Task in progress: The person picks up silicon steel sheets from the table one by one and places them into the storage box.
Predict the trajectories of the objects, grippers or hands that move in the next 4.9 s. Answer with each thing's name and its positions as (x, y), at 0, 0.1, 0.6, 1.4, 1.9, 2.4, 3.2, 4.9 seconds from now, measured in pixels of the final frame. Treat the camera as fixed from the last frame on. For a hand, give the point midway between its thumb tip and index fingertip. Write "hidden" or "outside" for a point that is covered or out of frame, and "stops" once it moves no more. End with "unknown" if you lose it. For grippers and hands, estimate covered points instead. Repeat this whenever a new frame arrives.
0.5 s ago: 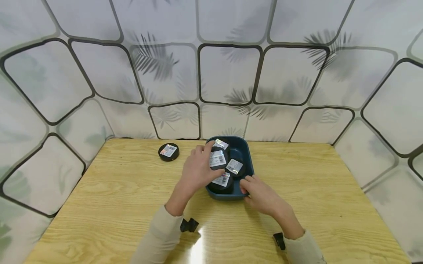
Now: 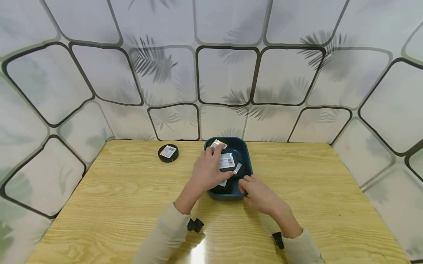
black round steel sheet with white label: (226, 161) (228, 161) (236, 161) (240, 162) (239, 166) stops
left hand: (228, 158) (230, 159) (238, 158) (242, 160) (241, 163) (240, 163) (239, 165) (236, 164)

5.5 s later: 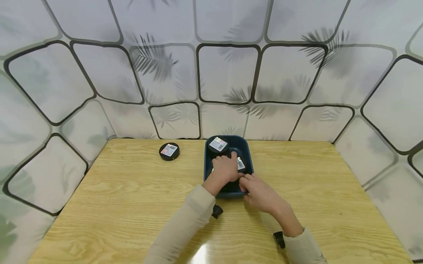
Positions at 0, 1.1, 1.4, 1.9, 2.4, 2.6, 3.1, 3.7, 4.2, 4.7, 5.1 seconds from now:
black round steel sheet with white label: (169, 151) (169, 151) (169, 151) (170, 150) (170, 150) (170, 150) (171, 149) (172, 153) (175, 159) (178, 166) (182, 170)
left hand: (238, 163) (207, 147) (191, 146) (176, 148) (172, 148) (172, 148) (173, 146) (174, 150) (176, 158) (180, 166) (183, 170)

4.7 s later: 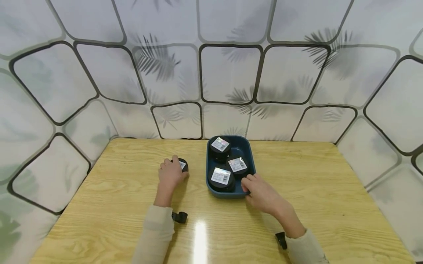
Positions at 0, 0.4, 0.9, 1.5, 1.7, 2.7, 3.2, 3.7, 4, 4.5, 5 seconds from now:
black round steel sheet with white label: (180, 166) (184, 169) (187, 172) stops
left hand: (182, 166) (185, 170) (189, 172) stops

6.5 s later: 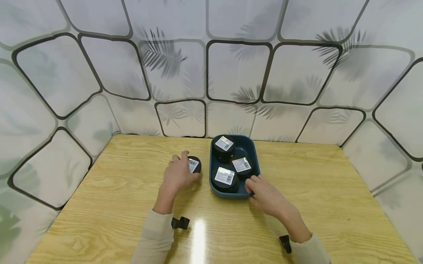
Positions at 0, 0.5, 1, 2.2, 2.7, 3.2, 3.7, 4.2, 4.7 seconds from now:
black round steel sheet with white label: (192, 165) (194, 162) (198, 160) (226, 155) (236, 156) (242, 158) stops
left hand: (193, 163) (195, 160) (200, 158) (228, 153) (238, 154) (246, 158) stops

